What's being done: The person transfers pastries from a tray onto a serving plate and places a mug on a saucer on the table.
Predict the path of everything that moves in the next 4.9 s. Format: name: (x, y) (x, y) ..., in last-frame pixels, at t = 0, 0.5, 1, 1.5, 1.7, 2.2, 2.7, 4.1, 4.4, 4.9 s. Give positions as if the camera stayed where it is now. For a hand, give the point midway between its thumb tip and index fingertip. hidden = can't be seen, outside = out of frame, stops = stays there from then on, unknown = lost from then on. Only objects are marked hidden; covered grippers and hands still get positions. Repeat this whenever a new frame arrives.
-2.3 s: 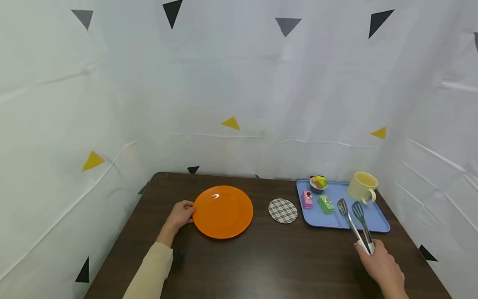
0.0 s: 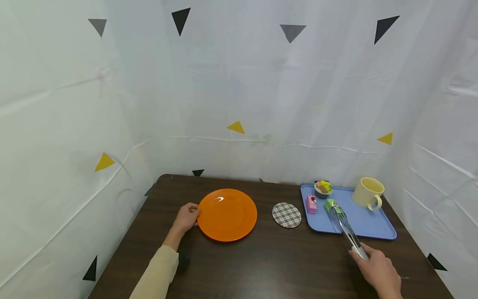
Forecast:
metal tongs with white handles: (351, 237) (353, 230) (337, 221) (313, 211) (303, 207) (285, 205) (265, 207) (249, 217) stops
green cake slice: (332, 206) (333, 196) (317, 188) (291, 180) (281, 177) (261, 178) (241, 184) (225, 198) stops
right hand: (351, 245) (352, 236) (338, 223) (313, 212) (304, 210) (287, 208) (269, 212) (252, 219) stops

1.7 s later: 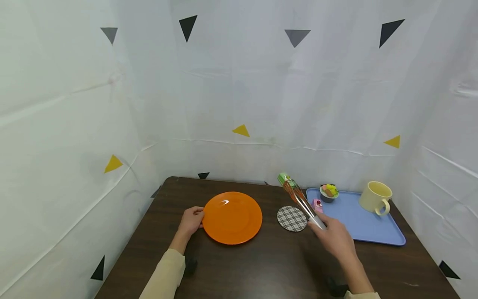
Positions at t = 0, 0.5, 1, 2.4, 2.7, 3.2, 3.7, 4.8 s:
metal tongs with white handles: (308, 210) (290, 208) (269, 210) (253, 219) (255, 220) (256, 220) (266, 218) (320, 224)
green cake slice: (286, 180) (266, 181) (245, 187) (230, 200) stops
right hand: (310, 213) (292, 211) (274, 214) (257, 222) (259, 222) (260, 223) (270, 221) (320, 224)

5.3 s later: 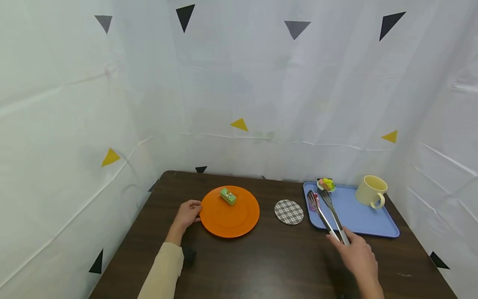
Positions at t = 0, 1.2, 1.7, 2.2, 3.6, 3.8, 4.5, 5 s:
metal tongs with white handles: (334, 224) (330, 226) (332, 229) (331, 224) (280, 218) (273, 219) (264, 221) (264, 222)
pink cake slice: (314, 202) (314, 200) (314, 201) (315, 196) (260, 190) (252, 193) (243, 199) (243, 199)
right hand: (333, 225) (331, 231) (332, 232) (334, 229) (283, 220) (277, 223) (270, 223) (270, 224)

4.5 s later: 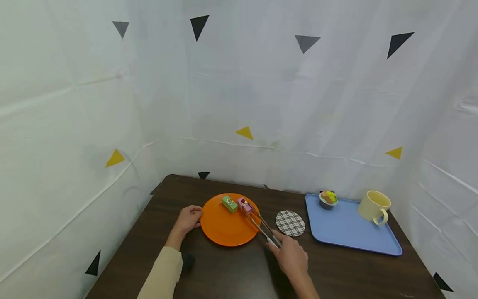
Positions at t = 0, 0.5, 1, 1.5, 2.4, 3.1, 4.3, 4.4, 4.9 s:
metal tongs with white handles: (264, 230) (265, 231) (267, 232) (280, 236) (319, 241) (346, 230) (339, 216) stops
right hand: (270, 233) (271, 234) (274, 234) (284, 238) (320, 244) (348, 238) (342, 223) stops

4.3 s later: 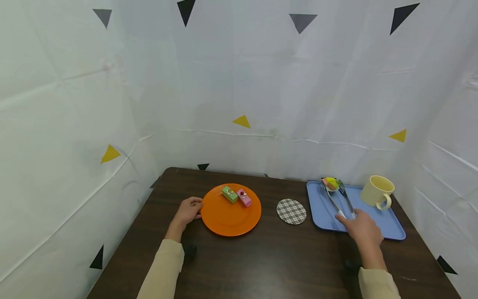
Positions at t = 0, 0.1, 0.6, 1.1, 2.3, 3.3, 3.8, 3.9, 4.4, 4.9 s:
metal tongs with white handles: (341, 204) (341, 204) (341, 204) (342, 205) (317, 203) (274, 212) (257, 218) (256, 220) (251, 225) (252, 226)
fruit-topped cupcake: (330, 184) (330, 184) (331, 184) (333, 186) (298, 178) (251, 187) (236, 195) (234, 197) (229, 203) (230, 203)
right hand: (343, 211) (343, 210) (342, 209) (344, 212) (319, 207) (278, 215) (262, 221) (260, 223) (255, 225) (255, 226)

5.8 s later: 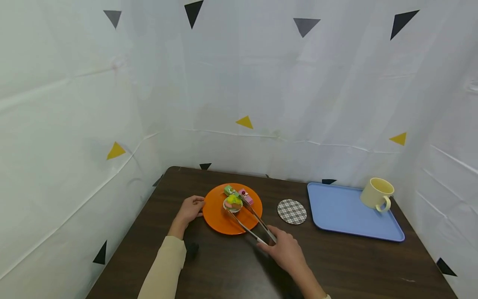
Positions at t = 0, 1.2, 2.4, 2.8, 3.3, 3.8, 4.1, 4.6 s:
metal tongs with white handles: (255, 228) (282, 239) (357, 243) (371, 247) (376, 250) stops
right hand: (263, 231) (286, 241) (355, 245) (371, 252) (373, 255) (374, 261) stops

